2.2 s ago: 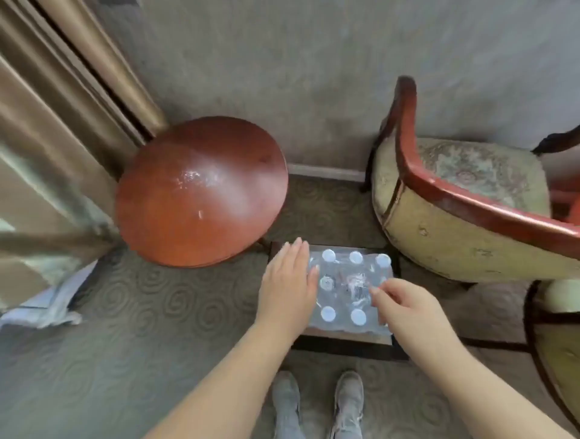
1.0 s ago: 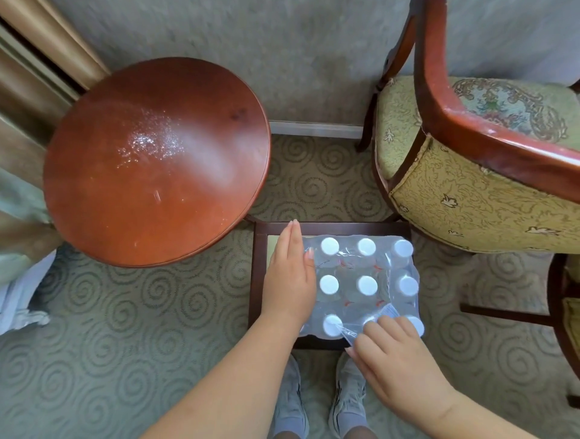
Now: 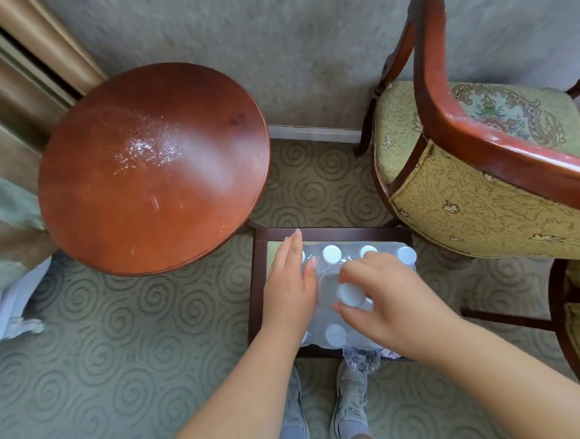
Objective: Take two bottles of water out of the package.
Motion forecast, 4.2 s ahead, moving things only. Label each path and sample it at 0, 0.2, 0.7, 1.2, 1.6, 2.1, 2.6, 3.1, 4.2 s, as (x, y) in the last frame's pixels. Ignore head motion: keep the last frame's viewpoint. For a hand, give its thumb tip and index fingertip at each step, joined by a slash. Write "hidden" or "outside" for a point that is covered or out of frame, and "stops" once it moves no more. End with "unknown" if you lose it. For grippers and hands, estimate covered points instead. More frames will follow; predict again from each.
clear water bottle with white cap: (341, 294) (360, 278) (374, 261) (367, 258) (326, 274) (321, 278) (325, 272) (366, 267) hidden
clear water bottle with white cap: (373, 297) (373, 297) (373, 297) (383, 294) (393, 292) (409, 287) (446, 245) (469, 233) hidden
clear plastic wrap of the bottle pack: (353, 308) (356, 309) (365, 303) (365, 303) (365, 303) (365, 303) (365, 303) (365, 303) hidden
left hand: (309, 259)/(295, 229) (310, 258)/(296, 229) (358, 317)/(334, 219) (397, 294)/(371, 246) (355, 304)/(338, 260) (350, 308)/(327, 261) (355, 300)/(332, 257) (389, 292)/(372, 258) unknown
right hand: (338, 302)/(360, 295) (375, 276)/(388, 264) (393, 245)/(396, 231) (379, 197)/(383, 207) (357, 309)/(363, 291) (409, 289)/(414, 273) (453, 222)/(467, 213) (420, 268)/(423, 218) unknown

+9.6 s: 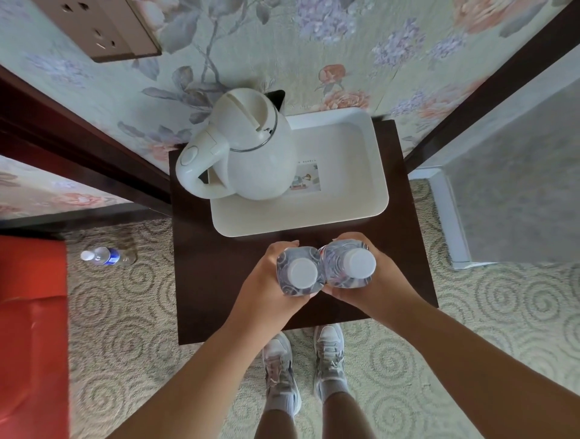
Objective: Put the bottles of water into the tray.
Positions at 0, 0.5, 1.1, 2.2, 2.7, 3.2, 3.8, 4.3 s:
clear water bottle with white cap: (299, 271) (300, 265) (319, 277) (323, 239) (354, 66) (338, 80) (334, 91) (332, 83)
clear water bottle with white cap: (347, 263) (346, 261) (352, 270) (369, 230) (393, 60) (364, 77) stops
left hand: (324, 290)/(298, 245) (298, 302)/(290, 238) (321, 275)/(336, 243) (306, 220)/(319, 202) (348, 48)/(353, 45) (334, 61)/(338, 52) (341, 61)/(315, 57) (337, 61)/(312, 50)
right hand: (324, 290)/(334, 249) (328, 302)/(344, 229) (343, 277)/(354, 253) (374, 204)/(380, 192) (400, 40)/(413, 23) (369, 49)/(373, 44) (383, 57)/(358, 52) (359, 52)/(362, 39)

